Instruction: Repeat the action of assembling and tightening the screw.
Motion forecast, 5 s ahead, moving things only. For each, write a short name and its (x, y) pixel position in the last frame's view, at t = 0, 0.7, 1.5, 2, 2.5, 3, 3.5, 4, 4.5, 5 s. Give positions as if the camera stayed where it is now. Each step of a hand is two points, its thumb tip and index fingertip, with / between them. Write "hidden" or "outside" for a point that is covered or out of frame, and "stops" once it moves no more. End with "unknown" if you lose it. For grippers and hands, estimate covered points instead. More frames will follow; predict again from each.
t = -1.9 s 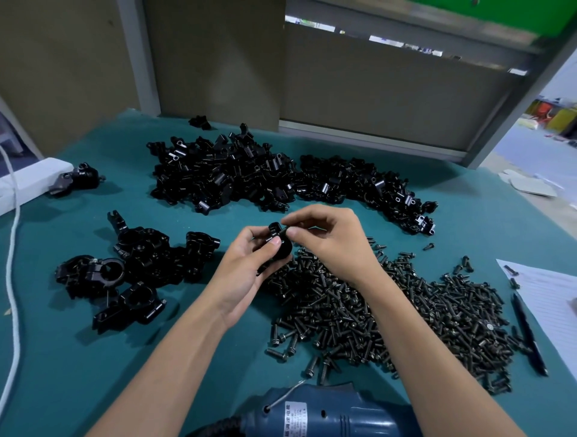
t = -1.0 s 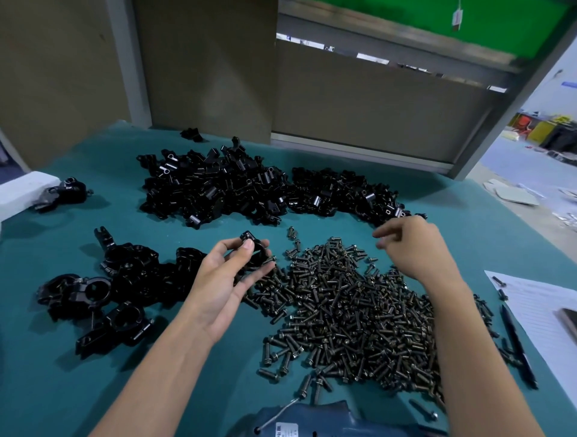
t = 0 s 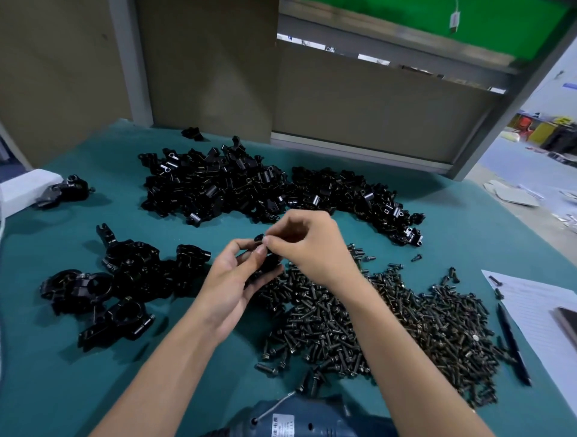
black metal clamp assembly: (266, 256) (264, 252) (251, 248) (250, 247) (252, 248) (252, 247) (250, 247) (250, 247) (250, 248) (260, 251)
dark steel screw: (265, 240) (263, 237) (251, 233) (251, 232) (253, 233) (253, 233) (251, 232) (251, 232) (252, 232) (259, 234)
dark steel screw: hidden hidden hidden hidden hidden hidden hidden (337, 244) (333, 229) (275, 250)
left hand: (261, 246)/(266, 243) (261, 246)/(261, 242) (246, 242)/(247, 238) (247, 241)/(247, 241) (249, 242)/(250, 239) (247, 240)/(249, 235) (247, 240)/(248, 238) (248, 243)/(248, 239) (248, 243)/(249, 240) (252, 239)/(260, 239)
right hand: (267, 238)/(269, 239) (275, 236)/(257, 218) (316, 241)/(307, 244) (332, 244)/(321, 248) (317, 233)/(301, 237) (339, 232)/(328, 236) (365, 245)/(341, 244) (340, 240)/(334, 242) (334, 222)/(327, 223) (283, 245)/(275, 242)

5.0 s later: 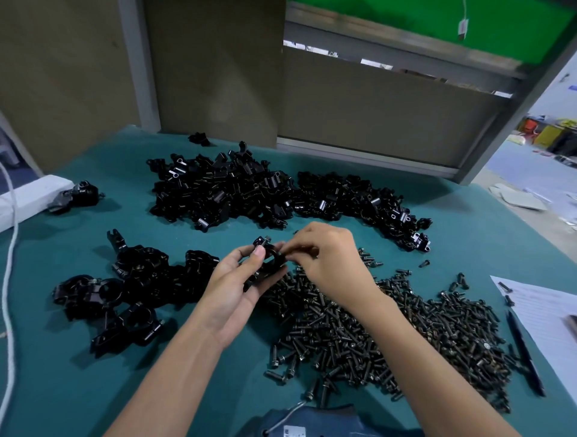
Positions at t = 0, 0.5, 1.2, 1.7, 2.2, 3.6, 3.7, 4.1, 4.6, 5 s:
black metal clamp assembly: (269, 257) (268, 254) (261, 261) (276, 272) (279, 281) (280, 283) (280, 283) (285, 283) (272, 263) (273, 270)
blue electric screwdriver: (343, 425) (343, 425) (493, 283) (428, 207) (416, 206) (410, 204) (410, 202) (425, 196) (437, 197) (433, 197)
dark steel screw: (283, 256) (286, 256) (280, 259) (296, 267) (300, 282) hidden hidden hidden (291, 264) (293, 276)
left hand: (260, 246)/(268, 245) (261, 246)/(269, 243) (281, 271)/(270, 240) (294, 288)/(290, 254) (297, 298)/(298, 263) (297, 300)/(301, 275) (298, 300)/(302, 277) (301, 297)/(306, 275) (282, 276)/(286, 254) (296, 284)/(294, 262)
right hand: (291, 252)/(283, 248) (299, 312)/(291, 300) (441, 269)/(469, 235) (400, 180)/(407, 191) (396, 180)/(403, 192) (388, 180)/(395, 192) (388, 178)/(395, 191) (404, 177)/(407, 172) (421, 180)/(419, 171) (413, 181)/(412, 176)

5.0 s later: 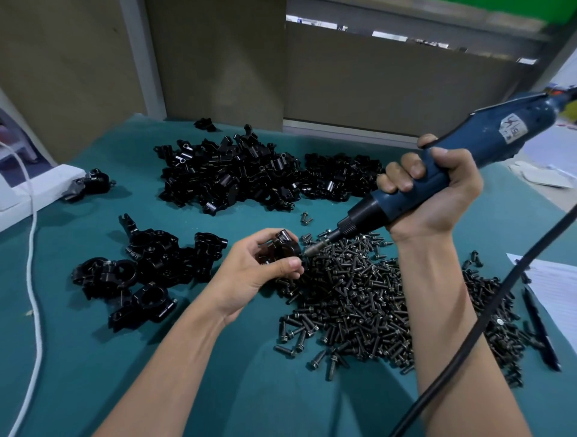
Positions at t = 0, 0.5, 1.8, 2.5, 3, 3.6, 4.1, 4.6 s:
black metal clamp assembly: (280, 250) (281, 249) (297, 261) hidden hidden (212, 256) stops
blue electric screwdriver: (442, 168) (441, 167) (470, 156) hidden hidden hidden hidden (368, 413)
left hand: (303, 262)/(301, 242) (305, 262)/(303, 240) (314, 267)/(318, 251) unknown
right hand: (422, 154)/(422, 149) (425, 155)/(423, 150) (460, 141)/(440, 125) unknown

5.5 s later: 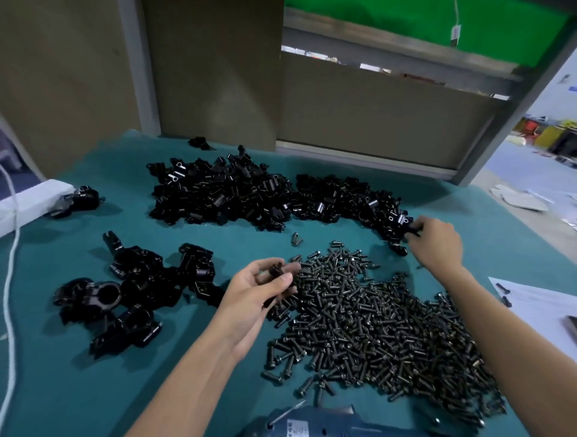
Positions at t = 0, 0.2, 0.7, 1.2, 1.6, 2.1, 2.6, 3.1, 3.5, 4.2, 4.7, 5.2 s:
black metal clamp body: (274, 278) (274, 276) (277, 267) (284, 266) (279, 262) (273, 262) (269, 266) (264, 265) (273, 266) (275, 267) (272, 265) (269, 262)
black metal clamp cap: (412, 230) (339, 244) (299, 254) (299, 256) (292, 255) (287, 258) (284, 262) (278, 260) (286, 265) (287, 265) (284, 266) (281, 261)
dark steel screw: hidden hidden hidden hidden hidden hidden hidden hidden hidden (295, 238) (281, 248) (276, 244)
left hand: (287, 278)/(288, 262) (290, 279)/(283, 261) (291, 270)/(281, 256) (295, 270)/(291, 254) (287, 262)/(283, 249) (276, 257)/(279, 249) (274, 257)/(283, 251) (266, 254)/(277, 248) (277, 263)/(278, 254) (277, 260)/(278, 252) (278, 260)/(274, 254) (273, 257)/(272, 251)
right hand: (411, 234)/(412, 231) (343, 244)/(345, 244) (293, 253)/(294, 241) (304, 259)/(311, 255) (290, 263)/(297, 254) (280, 271)/(290, 254) (279, 272)/(287, 255) (289, 259)/(286, 242) (368, 266)/(372, 256) (293, 238)/(300, 231) (276, 249)/(289, 249) (375, 229)/(356, 222)

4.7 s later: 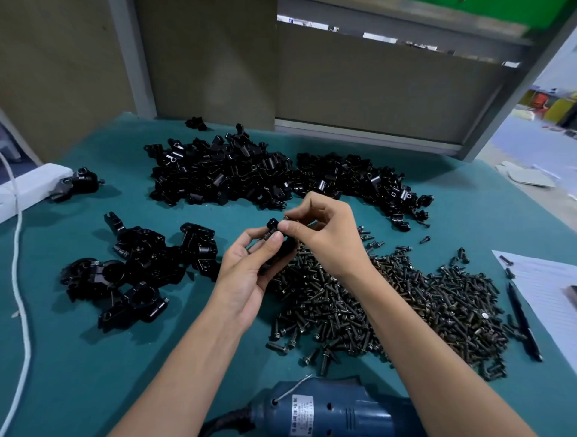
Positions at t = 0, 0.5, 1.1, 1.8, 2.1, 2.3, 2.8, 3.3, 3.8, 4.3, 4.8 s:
blue electric screwdriver: (359, 414) (359, 414) (359, 414) (359, 414) (359, 414) (359, 414) (359, 414) (359, 414) (436, 332) (454, 189) (416, 177)
black metal clamp body: (274, 241) (271, 239) (273, 241) (273, 241) (273, 242) (273, 242) (275, 243) (266, 242) (260, 242) (269, 248) (279, 255)
black metal clamp cap: (287, 242) (283, 237) (284, 238) (284, 238) (285, 239) (286, 239) (287, 239) (277, 238) (269, 238) (278, 245) (289, 251)
dark steel screw: (282, 224) (278, 221) (280, 222) (278, 221) (278, 222) (278, 221) (281, 223) (268, 222) (263, 227) (269, 234) (281, 239)
dark steel screw: hidden hidden (357, 243) (344, 211) (314, 222) (307, 223) (295, 238) (288, 235) hidden hidden hidden
left hand: (280, 236)/(276, 231) (275, 233)/(274, 229) (276, 235)/(277, 231) (274, 233)/(277, 229) (273, 231)/(280, 228) (273, 230)/(280, 227) (274, 232)/(286, 230) (267, 232)/(278, 230) (277, 243)/(274, 233) (293, 261)/(287, 230) (305, 270)/(303, 229)
right hand: (278, 225)/(291, 225) (378, 205)/(359, 198) (359, 244)/(356, 243) (342, 207)/(333, 197) (317, 213)/(305, 206) (313, 211)/(310, 213) (292, 234)/(296, 233) (321, 426)/(299, 337) (397, 305)/(405, 261) (448, 176)/(449, 193) (389, 150)/(398, 161)

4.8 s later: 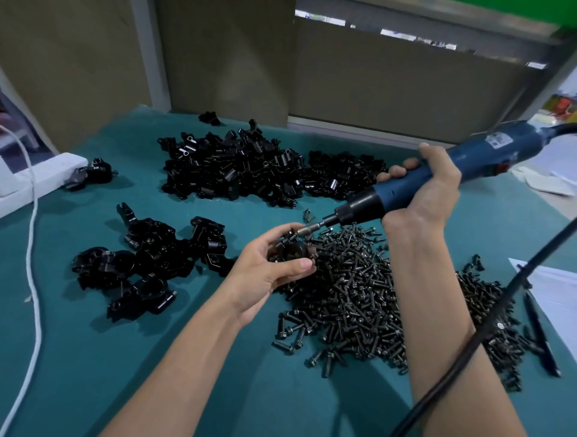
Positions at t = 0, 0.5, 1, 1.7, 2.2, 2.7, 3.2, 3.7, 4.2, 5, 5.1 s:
blue electric screwdriver: (433, 178) (428, 172) (433, 172) (432, 151) (425, 162) (420, 163) (426, 168) (432, 173) (425, 175) stops
black metal clamp cap: (298, 249) (300, 254) (296, 247) (295, 252) (290, 250) (293, 250) (296, 254) (300, 255) (300, 258) stops
dark steel screw: (290, 236) (294, 242) (287, 237) (286, 244) (281, 242) (284, 241) (290, 244) (295, 245) hidden hidden hidden
left hand: (313, 268)/(312, 227) (312, 276)/(311, 233) (314, 253)/(308, 234) (313, 258)/(300, 250) (301, 254)/(295, 247) (313, 263)/(301, 245) (315, 273)/(306, 252) (318, 273)/(309, 255) (316, 275)/(311, 257) (320, 279)/(315, 256) (319, 281)/(316, 258)
right hand: (405, 149)/(414, 161) (407, 148)/(418, 155) (415, 144)/(423, 151) (507, 138)/(410, 102) (403, 132)/(410, 142) (510, 145)/(410, 131) (423, 125)/(413, 144) (412, 145)/(421, 158) (405, 147)/(417, 160) stops

